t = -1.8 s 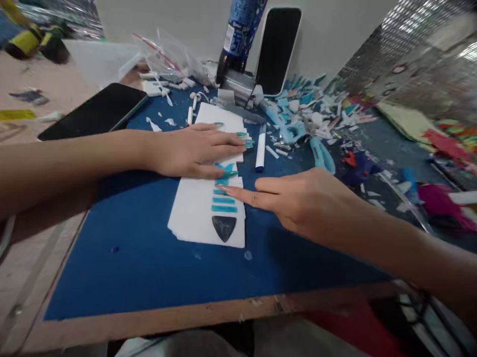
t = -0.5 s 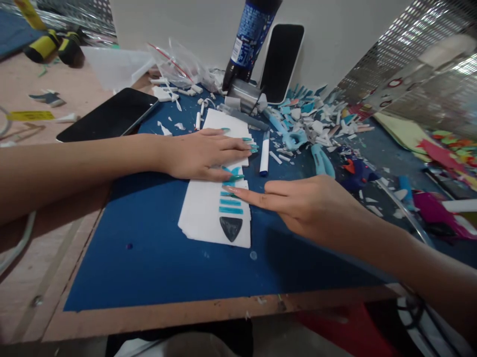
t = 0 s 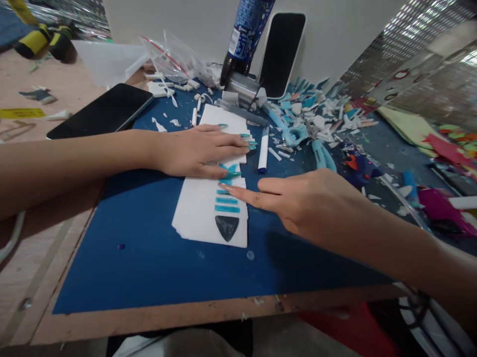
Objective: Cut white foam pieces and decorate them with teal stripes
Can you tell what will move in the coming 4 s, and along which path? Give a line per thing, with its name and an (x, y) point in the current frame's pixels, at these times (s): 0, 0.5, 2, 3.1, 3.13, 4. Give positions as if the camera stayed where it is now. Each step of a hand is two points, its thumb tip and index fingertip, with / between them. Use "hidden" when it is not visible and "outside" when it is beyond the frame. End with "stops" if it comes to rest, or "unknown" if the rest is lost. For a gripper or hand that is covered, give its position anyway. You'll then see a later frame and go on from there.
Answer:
right hand: (281, 195)/(225, 186) (303, 194)/(248, 186) (279, 192)/(233, 184) (278, 191)/(232, 183) (278, 192)/(232, 184) (275, 192)/(227, 183)

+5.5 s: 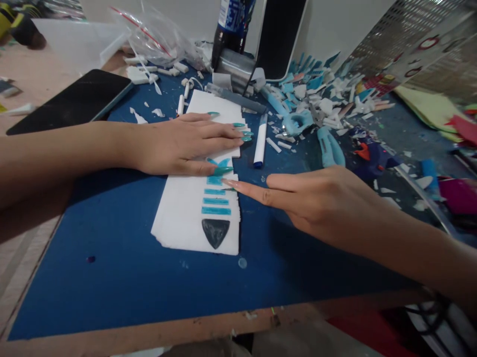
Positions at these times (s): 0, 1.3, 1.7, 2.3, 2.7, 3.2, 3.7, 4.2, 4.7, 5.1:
right hand: (285, 190)/(231, 181) (265, 188)/(210, 178) (280, 191)/(224, 182) (291, 187)/(234, 179) (276, 187)/(223, 180) (275, 187)/(214, 179) (292, 191)/(230, 182) (281, 194)/(228, 186) (273, 191)/(211, 184) (284, 190)/(221, 182)

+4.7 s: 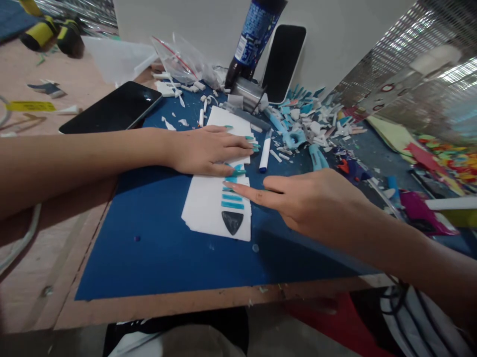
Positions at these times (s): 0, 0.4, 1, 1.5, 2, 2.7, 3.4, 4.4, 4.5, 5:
green craft knife: hidden hidden hidden (261, 185) hidden hidden hidden hidden hidden (245, 187)
left hand: (236, 172)/(254, 155) (235, 171)/(253, 155) (236, 171)/(253, 156) (236, 170)/(254, 155) (238, 159)/(253, 154) stops
right hand: (280, 192)/(229, 184) (289, 191)/(238, 182) (284, 196)/(233, 184) (308, 189)/(254, 177) (286, 186)/(233, 178) (281, 187)/(232, 177) (284, 184)/(232, 176) (279, 187)/(230, 177) (280, 187)/(232, 177) (293, 190)/(245, 180)

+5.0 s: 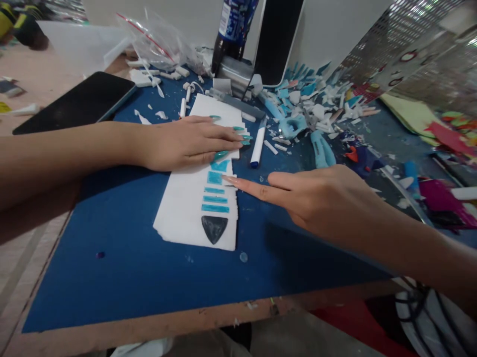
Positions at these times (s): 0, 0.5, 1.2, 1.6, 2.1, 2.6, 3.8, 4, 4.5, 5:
green craft knife: (233, 185) hidden hidden hidden hidden (237, 175) hidden hidden hidden (236, 181)
right hand: (288, 187)/(232, 177) (277, 173)/(222, 164) (271, 172)/(220, 165) (268, 171)/(218, 163) (269, 172)/(220, 165) (283, 177)/(232, 169) (274, 180)/(213, 174) (270, 181)/(212, 174) (286, 188)/(222, 176) (297, 182)/(237, 173)

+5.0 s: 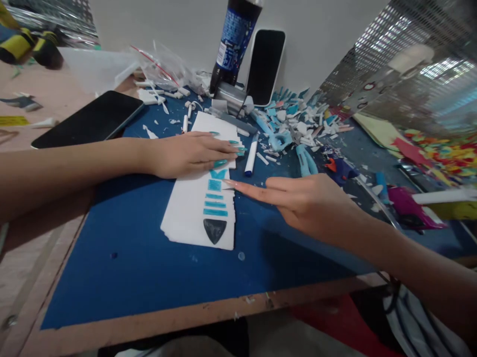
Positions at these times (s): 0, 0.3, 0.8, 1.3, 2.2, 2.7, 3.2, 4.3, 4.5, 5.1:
right hand: (284, 189)/(233, 181) (277, 179)/(230, 173) (266, 180)/(223, 174) (264, 176)/(221, 172) (264, 180)/(220, 173) (274, 181)/(228, 173) (274, 179)/(228, 174) (264, 178)/(223, 172) (258, 177)/(217, 171) (266, 179)/(222, 171)

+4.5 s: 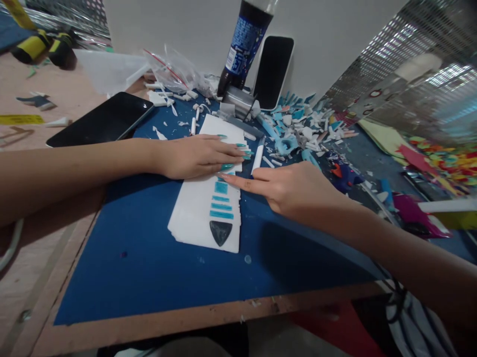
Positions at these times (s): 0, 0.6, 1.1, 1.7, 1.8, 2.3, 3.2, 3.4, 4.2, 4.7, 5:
white foam sheet with teal stripes and a black tip: (210, 186) (210, 186) (212, 188) (213, 193) (213, 193) (224, 185) (217, 175) stops
green craft knife: hidden hidden (270, 165) (262, 177) (272, 163) (309, 199) (257, 235) (256, 235) (252, 237) (255, 233) (259, 244)
left hand: (227, 167)/(244, 162) (224, 168)/(245, 165) (224, 168)/(244, 161) (229, 151)/(230, 152) (231, 145)/(213, 150) (237, 192)/(253, 172) (238, 180)/(245, 159) unknown
right hand: (265, 181)/(224, 174) (272, 183)/(229, 174) (295, 172)/(253, 161) (278, 175)/(255, 156) (283, 170)/(265, 143) (308, 212)/(298, 171) (267, 260)/(252, 219) (267, 260)/(251, 218) (275, 270)/(251, 216) (285, 276)/(253, 218) (291, 294)/(256, 231)

